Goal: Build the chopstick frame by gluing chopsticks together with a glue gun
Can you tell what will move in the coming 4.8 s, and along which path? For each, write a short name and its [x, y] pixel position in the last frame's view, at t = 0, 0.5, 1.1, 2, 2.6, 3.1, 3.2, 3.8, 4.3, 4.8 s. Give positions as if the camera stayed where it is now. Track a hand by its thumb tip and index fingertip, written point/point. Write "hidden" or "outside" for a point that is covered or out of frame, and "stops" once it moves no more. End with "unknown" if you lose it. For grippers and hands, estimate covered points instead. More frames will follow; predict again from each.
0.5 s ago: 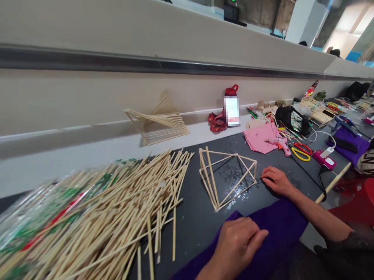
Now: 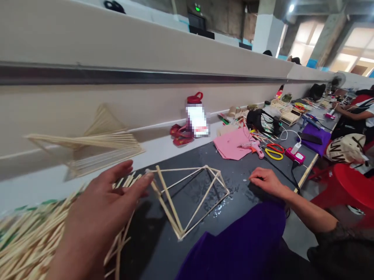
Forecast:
pink glue gun: [253, 145] [253, 145] [253, 146] [232, 133] [196, 150] [194, 151] stops
open chopstick frame: [188, 196] [188, 196] [188, 194] [199, 192] stops
left hand: [154, 172]/[135, 163] [156, 169]/[153, 170] [161, 181]/[158, 173] [174, 177]/[171, 171] [180, 178]/[173, 169] stops
right hand: [252, 177]/[250, 181] [259, 150]/[260, 147] [258, 151]/[260, 150] [238, 147]/[241, 148] [207, 163]/[206, 161] [203, 164]/[208, 164] [203, 164]/[210, 164] [203, 165]/[213, 165] stops

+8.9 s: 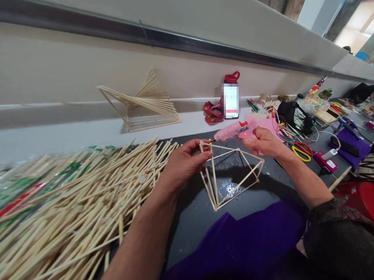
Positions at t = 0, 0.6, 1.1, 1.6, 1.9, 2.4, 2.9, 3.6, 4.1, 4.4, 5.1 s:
pink glue gun: [238, 129] [237, 130] [236, 133] [238, 130] [239, 129] [236, 129] [268, 119] hidden hidden hidden hidden
right hand: [240, 143]/[247, 146] [240, 144]/[246, 146] [238, 146]/[244, 148] [241, 143]/[247, 147] [240, 142]/[246, 146] [239, 144]/[247, 147] [268, 124]/[266, 130] [247, 137]/[247, 141] [213, 138]/[211, 142] [211, 141]/[211, 143] [211, 142]/[211, 145]

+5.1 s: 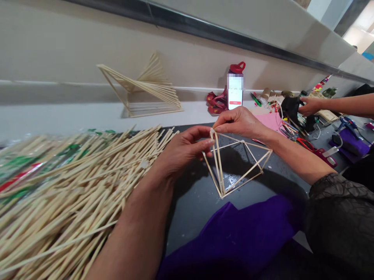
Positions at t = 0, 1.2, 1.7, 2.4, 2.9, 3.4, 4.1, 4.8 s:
left hand: [218, 143]/[216, 136] [217, 140]/[215, 135] [218, 138]/[213, 135] [218, 138]/[212, 135] [217, 138]/[212, 135] [217, 138]/[212, 133] [212, 142]/[208, 146] [225, 148]/[220, 149]
right hand: [216, 130]/[215, 134] [216, 131]/[209, 134] [212, 135]/[212, 132] [211, 136]/[213, 133] [212, 135]/[212, 134] [213, 136]/[211, 134] [216, 134]/[211, 136] [217, 132]/[212, 131]

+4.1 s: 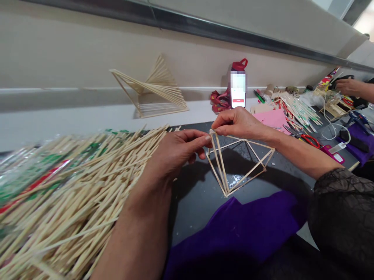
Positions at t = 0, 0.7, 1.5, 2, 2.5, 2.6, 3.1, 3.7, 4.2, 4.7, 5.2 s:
pink glue gun: hidden hidden [275, 130] [276, 131] [285, 119] [286, 119] [274, 112] [249, 118] [247, 117] stops
left hand: [214, 139]/[211, 143] [227, 145]/[222, 146] [228, 144]/[221, 145] [228, 144]/[223, 145] [228, 145]/[222, 145] [228, 145]/[222, 145] stops
right hand: [218, 132]/[213, 133] [219, 129]/[214, 128] [285, 134]/[282, 134] [278, 140]/[281, 139] [286, 129]/[283, 130] [286, 128]/[283, 131] [278, 129]/[273, 126] [254, 131]/[253, 130] [250, 130]/[252, 129] stops

